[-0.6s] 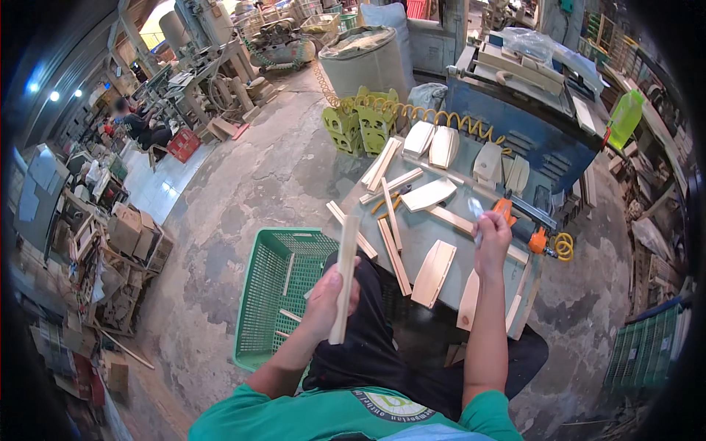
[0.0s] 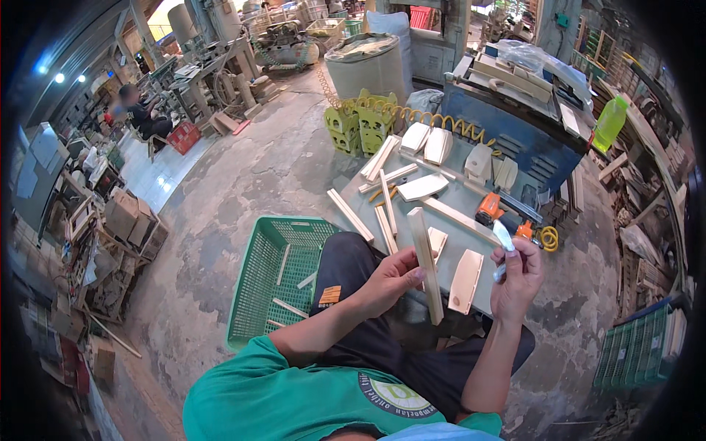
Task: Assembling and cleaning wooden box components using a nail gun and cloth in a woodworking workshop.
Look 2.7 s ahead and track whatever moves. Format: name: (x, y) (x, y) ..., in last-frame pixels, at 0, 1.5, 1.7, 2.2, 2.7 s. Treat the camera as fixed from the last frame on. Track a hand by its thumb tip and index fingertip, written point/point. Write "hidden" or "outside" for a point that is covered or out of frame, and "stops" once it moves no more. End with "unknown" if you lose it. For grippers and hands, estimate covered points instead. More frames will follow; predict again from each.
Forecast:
long grooved wooden strip: (426, 266) (460, 298) (458, 297) (453, 291) (450, 284)
small white and blue cloth: (504, 239) (489, 285) (488, 289) (482, 301) (478, 313)
left hand: (421, 269)/(434, 255) (456, 313)/(471, 296) (453, 312)/(468, 296) (448, 307)/(463, 289) (447, 302)/(462, 279)
right hand: (513, 248)/(515, 243) (479, 289)/(489, 276) (479, 287)/(488, 277) (470, 294)/(474, 287) (468, 304)/(470, 298)

